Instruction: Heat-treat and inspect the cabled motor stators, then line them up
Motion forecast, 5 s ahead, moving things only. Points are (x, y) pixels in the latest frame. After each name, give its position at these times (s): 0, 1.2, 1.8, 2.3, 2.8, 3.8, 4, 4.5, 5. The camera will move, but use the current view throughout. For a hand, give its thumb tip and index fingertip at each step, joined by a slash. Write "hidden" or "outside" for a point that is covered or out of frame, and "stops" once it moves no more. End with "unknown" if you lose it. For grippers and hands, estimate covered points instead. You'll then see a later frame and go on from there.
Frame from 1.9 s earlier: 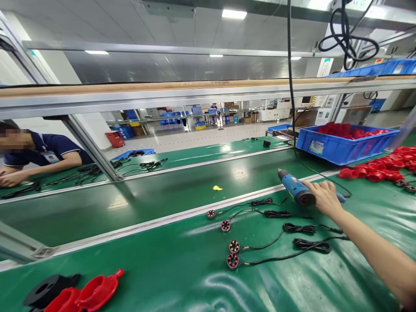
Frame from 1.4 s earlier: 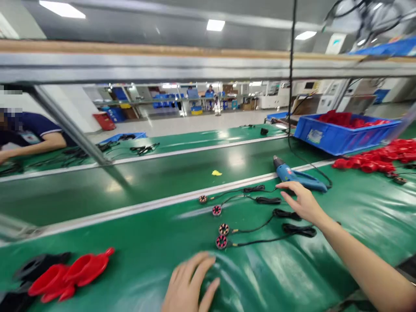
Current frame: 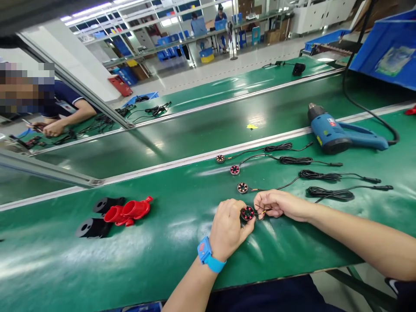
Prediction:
pink stator with black cable: (247, 213) (245, 226) stops
copper-wound stator with black cable: (242, 187) (242, 192) (240, 204) (245, 207) (241, 214) stops
pink stator with black cable: (235, 170) (235, 170) (235, 170) (235, 170) (235, 170) (235, 192) (232, 193) (234, 191) (237, 194)
left hand: (250, 215)/(247, 208) (245, 201)/(244, 192) (243, 205)/(239, 201) (249, 209)/(244, 202) (239, 198)/(239, 192) (238, 198)/(233, 190) (233, 195)/(231, 186) (233, 194)/(231, 185) (237, 196)/(237, 188)
right hand: (261, 204)/(257, 210) (257, 196)/(249, 187) (255, 209)/(251, 204) (254, 197)/(252, 201) (262, 196)/(251, 184) (249, 193)/(242, 183) (243, 194)/(235, 183) (243, 186)/(244, 189) (245, 185)/(246, 188)

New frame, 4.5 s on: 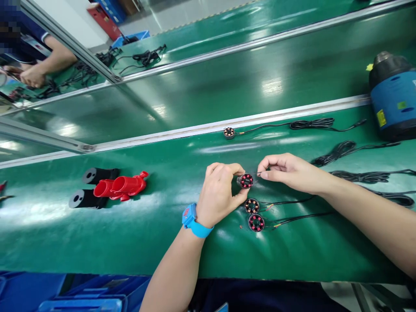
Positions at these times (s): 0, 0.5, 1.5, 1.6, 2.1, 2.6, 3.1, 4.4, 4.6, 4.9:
pink stator with black cable: (246, 180) (250, 183) (246, 192) stops
copper-wound stator with black cable: (229, 133) (229, 133) (230, 133) (231, 132) (236, 150) (238, 164) (241, 168) (238, 177) (240, 178) (244, 179)
left hand: (245, 183)/(244, 174) (250, 187)/(251, 179) (232, 146)/(232, 138) (233, 144)/(234, 133) (236, 153)/(239, 146) (237, 167)/(226, 150) (240, 170)/(227, 151) (246, 184)/(242, 179) (245, 191)/(241, 182) (247, 190)/(245, 183)
right hand: (260, 176)/(260, 178) (263, 175)/(263, 178) (307, 134)/(302, 125) (312, 136)/(305, 129) (304, 151)/(299, 139) (251, 171)/(251, 165) (251, 157)/(251, 164) (295, 139)/(286, 131) (322, 154)/(321, 145) (350, 166)/(354, 159)

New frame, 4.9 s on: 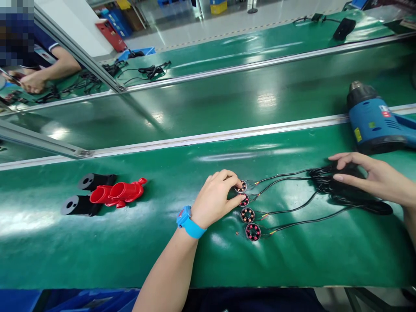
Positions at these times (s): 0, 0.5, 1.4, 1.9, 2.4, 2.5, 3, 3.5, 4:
pink stator with black cable: (244, 200) (243, 197) (238, 196) (237, 196) (236, 197) (236, 197) (237, 198) (246, 200) (247, 199)
left hand: (243, 197)/(242, 190) (251, 195)/(250, 197) (246, 195)/(247, 197) (245, 195)/(247, 197) (245, 196)/(247, 199) (244, 197)/(247, 200) (244, 198)/(246, 199) (248, 198)/(253, 198) (242, 201)/(244, 199)
right hand: (334, 175)/(338, 169) (344, 181)/(334, 174) (356, 186)/(348, 174) unknown

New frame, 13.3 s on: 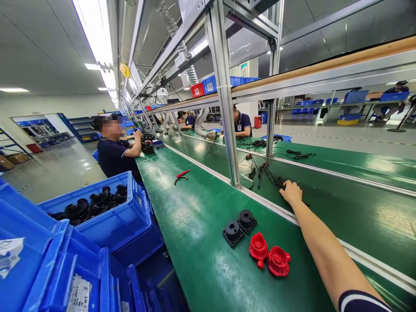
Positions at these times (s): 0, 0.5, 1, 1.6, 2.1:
bunch of cabled stators: (274, 179) (292, 185) outside outside hidden
right hand: (282, 189)/(285, 185) (301, 197)/(302, 193) outside outside unknown

